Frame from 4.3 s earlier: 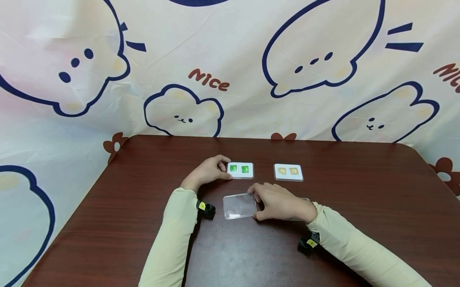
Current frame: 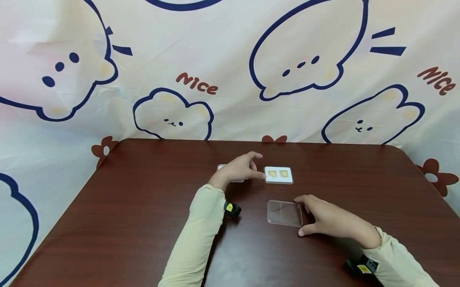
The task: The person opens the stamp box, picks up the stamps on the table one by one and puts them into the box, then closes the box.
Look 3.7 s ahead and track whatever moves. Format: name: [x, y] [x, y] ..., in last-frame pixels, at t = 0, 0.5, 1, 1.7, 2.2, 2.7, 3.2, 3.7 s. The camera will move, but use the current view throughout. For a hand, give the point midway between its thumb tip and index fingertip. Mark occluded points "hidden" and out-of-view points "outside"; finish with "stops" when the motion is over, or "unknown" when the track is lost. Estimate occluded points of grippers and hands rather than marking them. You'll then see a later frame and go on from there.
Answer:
clear plastic lid: [285, 213] [283, 212] [286, 201] [278, 174] stops
right hand: [290, 216] [286, 213] [290, 201] [281, 175] stops

